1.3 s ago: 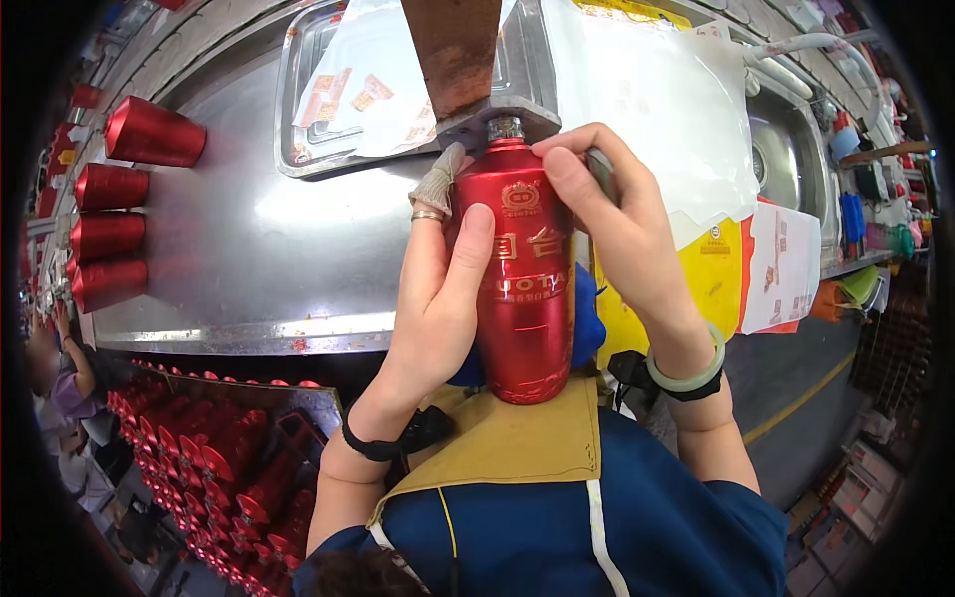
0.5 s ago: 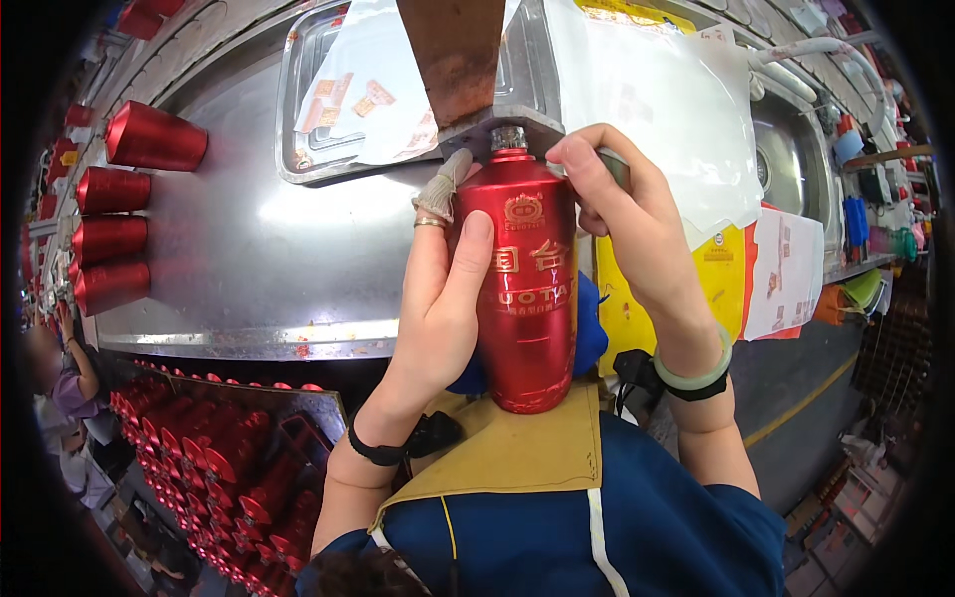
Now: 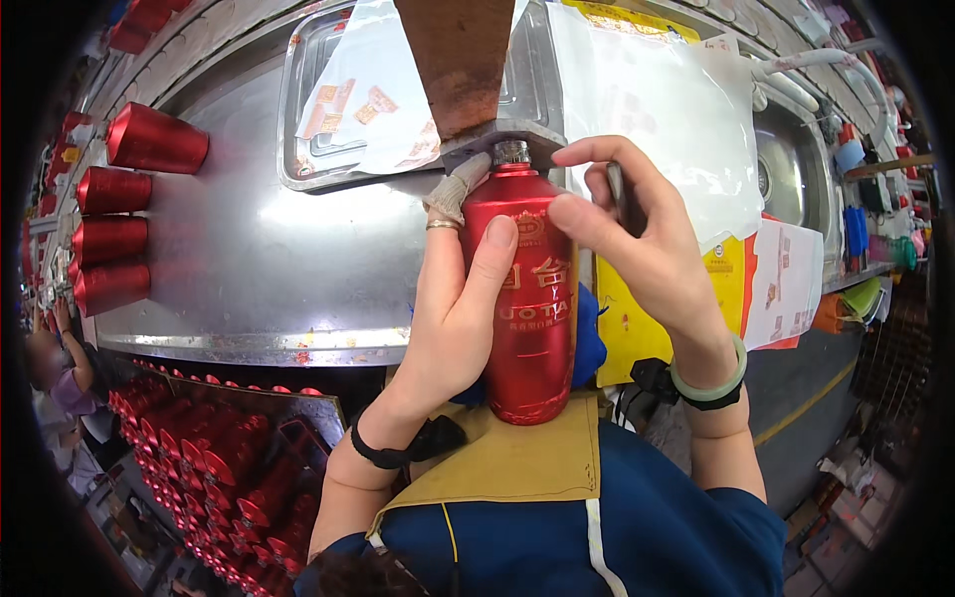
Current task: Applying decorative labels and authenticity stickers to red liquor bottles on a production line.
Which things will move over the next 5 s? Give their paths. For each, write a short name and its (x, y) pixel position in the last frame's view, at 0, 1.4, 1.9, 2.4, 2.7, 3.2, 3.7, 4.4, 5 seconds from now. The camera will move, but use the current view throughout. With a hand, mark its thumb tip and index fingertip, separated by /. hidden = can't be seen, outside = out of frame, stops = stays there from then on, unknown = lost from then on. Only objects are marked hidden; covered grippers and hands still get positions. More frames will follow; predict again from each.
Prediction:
red bottle with gold lettering: (525, 290) (519, 314) (520, 290) (520, 282) (524, 300) (523, 292) stops
dark green squeegee card: (622, 194) (495, 286) (532, 193) (506, 402) (654, 197) (653, 255) (629, 268) (611, 252) (605, 264)
left hand: (500, 224)/(490, 173) (395, 371)/(439, 231) (526, 381)/(449, 290) (504, 381)/(491, 309) (539, 391)/(468, 253) (545, 328)/(514, 294) (536, 327)/(507, 296) (538, 349)/(546, 296) (544, 346)/(499, 284)
right hand: (549, 208)/(561, 169) (532, 286)/(513, 259) (577, 218)/(561, 214) (557, 395)/(537, 415) (645, 196)/(662, 167) (665, 249)/(681, 211) (649, 252)/(659, 215) (615, 238)/(629, 215) (611, 250)/(621, 219)

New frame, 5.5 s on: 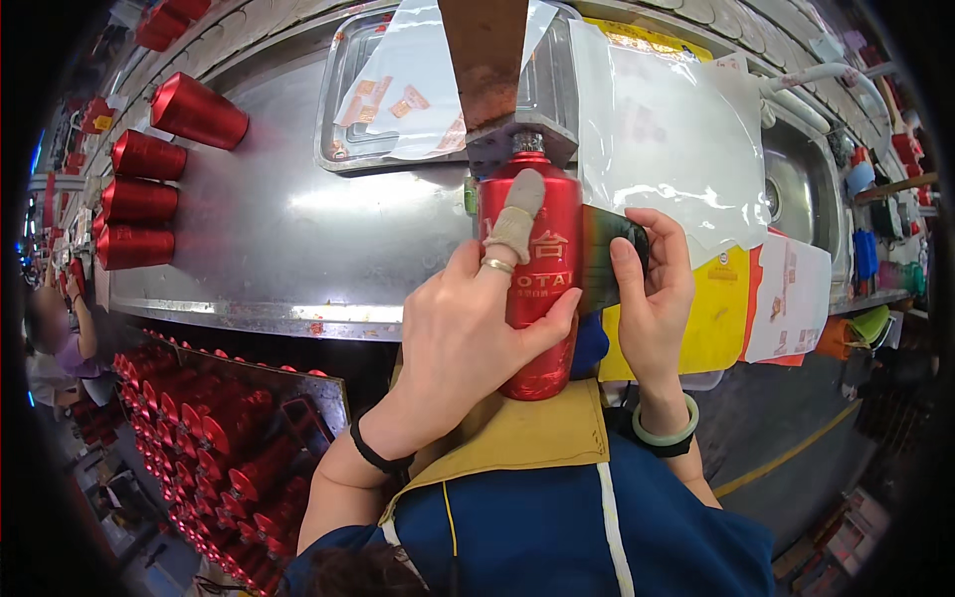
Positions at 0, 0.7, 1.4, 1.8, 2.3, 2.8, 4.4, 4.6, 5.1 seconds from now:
red bottle with gold lettering: (534, 272) (532, 268) (521, 264) (515, 267) (510, 267) (505, 267) (512, 268) (508, 270) (526, 268)
dark green squeegee card: (610, 254) (654, 279) (698, 308) hidden hidden hidden hidden hidden (745, 264)
small square gold decal: hidden hidden hidden (787, 260) (782, 239) hidden hidden (793, 164) (709, 251)
left hand: (566, 300)/(512, 251) (519, 366)/(478, 279) (518, 351)/(479, 265) (511, 353)/(476, 271) unknown
right hand: (618, 241)/(626, 213) (536, 317)/(502, 301) (654, 299)/(685, 249) (792, 273)/(794, 261) (782, 232)/(782, 225) (792, 165)/(792, 166) (777, 178)/(782, 177) (785, 169)/(784, 168) (720, 257)/(717, 239)

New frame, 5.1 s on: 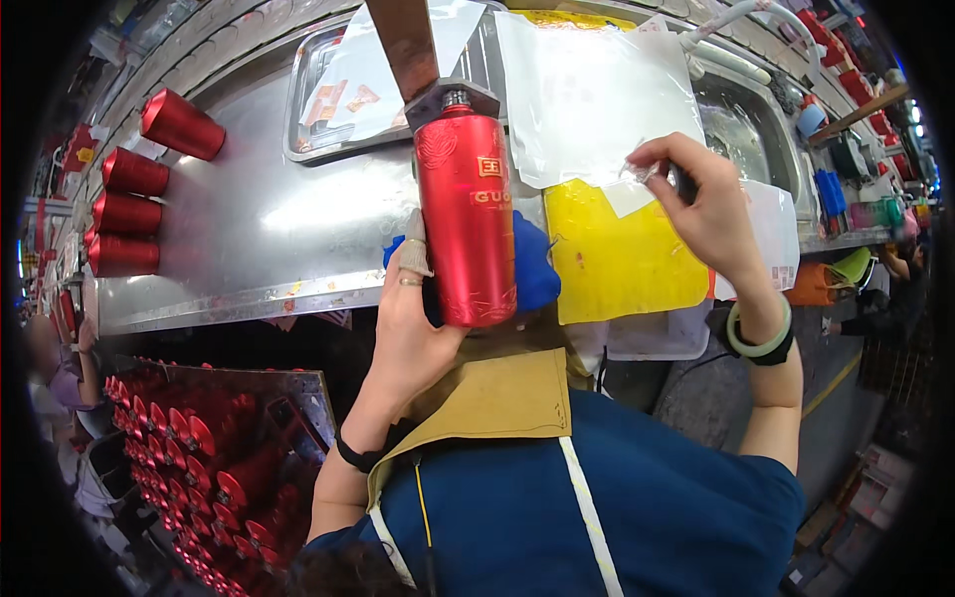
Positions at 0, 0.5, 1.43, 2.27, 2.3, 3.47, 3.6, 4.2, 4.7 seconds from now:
dark green squeegee card: (675, 179) (587, 253) (545, 226) (547, 229) (547, 230) (513, 303) (513, 306) (545, 254) (545, 234)
small square gold decal: (636, 173) (499, 264) (482, 247) stops
left hand: (477, 300)/(427, 212) (476, 302)/(429, 211) (473, 270)/(426, 189) (454, 294)/(428, 192) (455, 294)/(429, 192) (468, 263)/(430, 185) (439, 243)/(428, 189) (481, 271)/(432, 191) (491, 282)/(427, 195)
right hand: (650, 179)/(640, 160) (529, 264)/(529, 250) (474, 234)/(509, 212) (479, 238)/(509, 210) (480, 237)/(509, 209) (507, 282)/(499, 264) (507, 282)/(499, 264) (536, 226)/(525, 200) (474, 237)/(512, 178)

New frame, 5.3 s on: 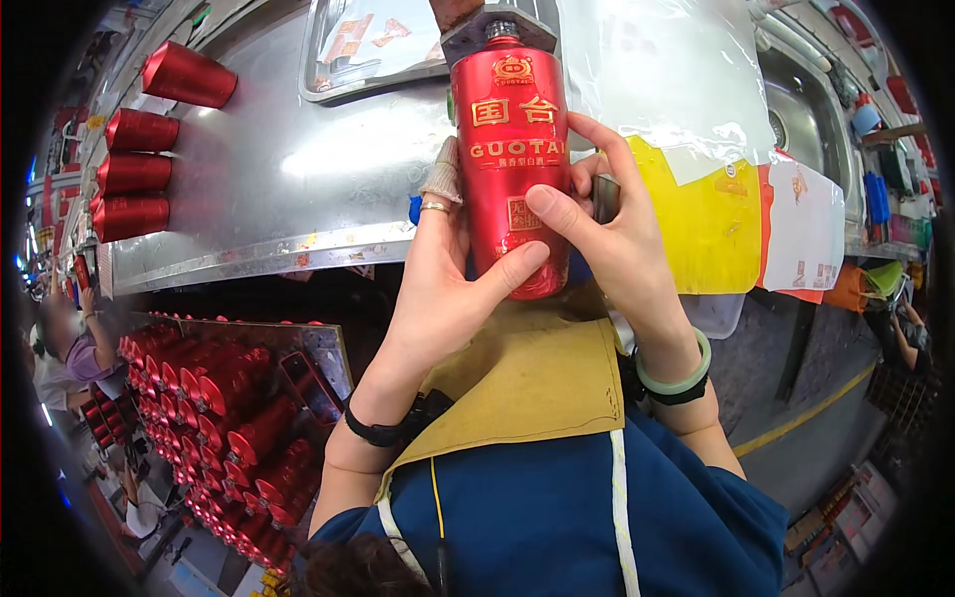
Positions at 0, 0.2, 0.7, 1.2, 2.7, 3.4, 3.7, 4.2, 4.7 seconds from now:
dark green squeegee card: (604, 199) (605, 198) (605, 200) (608, 198) (584, 192) (580, 193) (611, 177) (638, 173) (633, 177)
left hand: (543, 248)/(472, 140) (542, 248)/(472, 142) (542, 249)/(469, 142) (507, 222)/(456, 144) (392, 243)/(436, 168) (497, 241)/(451, 155) (484, 238)/(445, 166) (558, 298)/(513, 200) (540, 285)/(515, 209)
right hand: (525, 201)/(565, 127) (529, 194)/(564, 126) (526, 207)/(564, 129) (537, 190)/(561, 127) (580, 191)/(628, 141) (580, 180)/(610, 131) (609, 170)/(634, 134) (646, 162)/(655, 136) (646, 165)/(650, 133)

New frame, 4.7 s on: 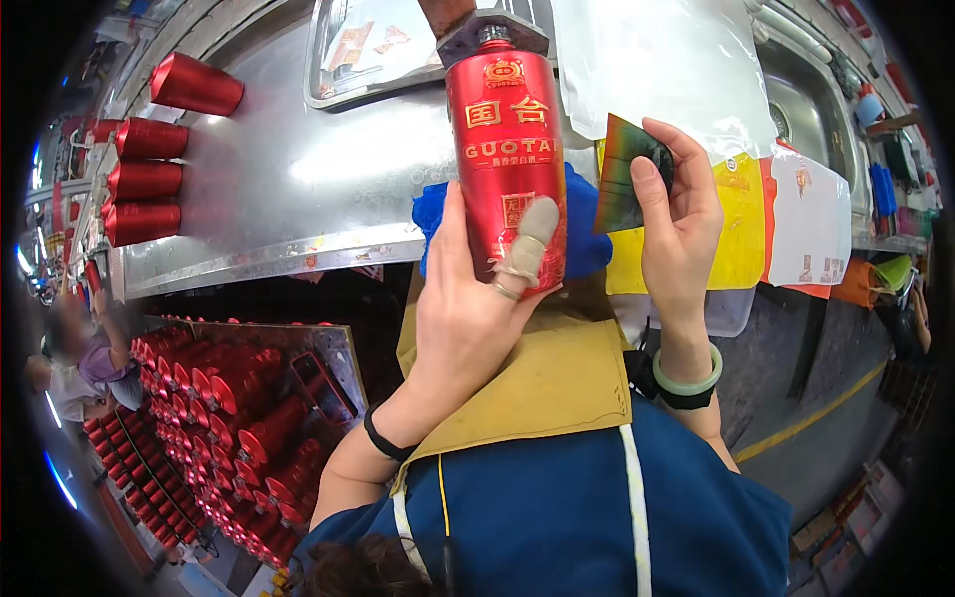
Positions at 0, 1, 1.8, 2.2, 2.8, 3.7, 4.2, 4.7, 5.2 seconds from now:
dark green squeegee card: (628, 173) hidden (512, 308) (538, 308) (640, 160) (495, 34) (596, 9) hidden hidden
small square gold decal: (518, 210) (528, 204) (520, 207) (514, 209) (510, 205) (547, 206) (516, 210) (518, 210) (519, 196)
left hand: (541, 282)/(513, 208) (521, 275)/(454, 208) (508, 272)/(463, 209) (511, 277)/(461, 208) (525, 276)/(509, 213) (526, 269)/(459, 207) (529, 294)/(458, 171) (554, 226)/(508, 116) (548, 198)/(491, 117)
right hand: (639, 160)/(644, 129) (531, 309)/(501, 290) (561, 311)/(536, 301) (577, 309)/(559, 306) (646, 164)/(664, 129) (530, 41)/(501, 21) (611, 6)/outside (521, 284)/(574, 148) (514, 268)/(570, 134)

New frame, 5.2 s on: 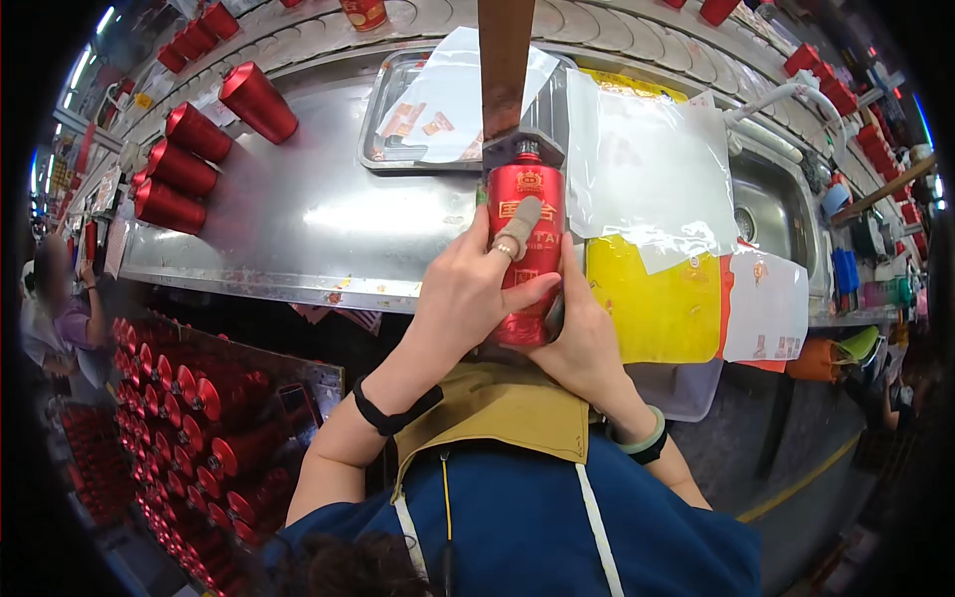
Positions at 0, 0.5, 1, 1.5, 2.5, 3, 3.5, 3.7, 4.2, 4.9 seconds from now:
red bottle with gold lettering: (524, 251) (563, 290) (285, 447) (305, 538) hidden hidden hidden hidden hidden hidden
dark green squeegee card: hidden hidden (471, 330) (461, 333) (590, 284) (614, 293) hidden hidden hidden hidden
plain red bottle: (170, 207) (170, 207) (170, 207) (170, 207) (170, 207) (173, 211) (415, 251) (514, 280) (524, 253) (517, 262)
left hand: (548, 281)/(515, 213) (477, 215)/(486, 182) (201, 439)/(204, 421) (281, 549)/(279, 553) (142, 238)/(116, 245) (173, 185)/(141, 207) (334, 178)/(399, 161) (468, 188)/(523, 205) (521, 205)/(496, 177) (544, 248)/(490, 177)
right hand: (511, 335)/(570, 234) (573, 377)/(579, 250) (448, 366)/(420, 287) (423, 335)/(401, 300) (553, 276)/(548, 269) (577, 285)/(576, 276) (451, 392)/(474, 228) (489, 390)/(549, 261) (523, 342)/(531, 258) (580, 242)/(587, 234)

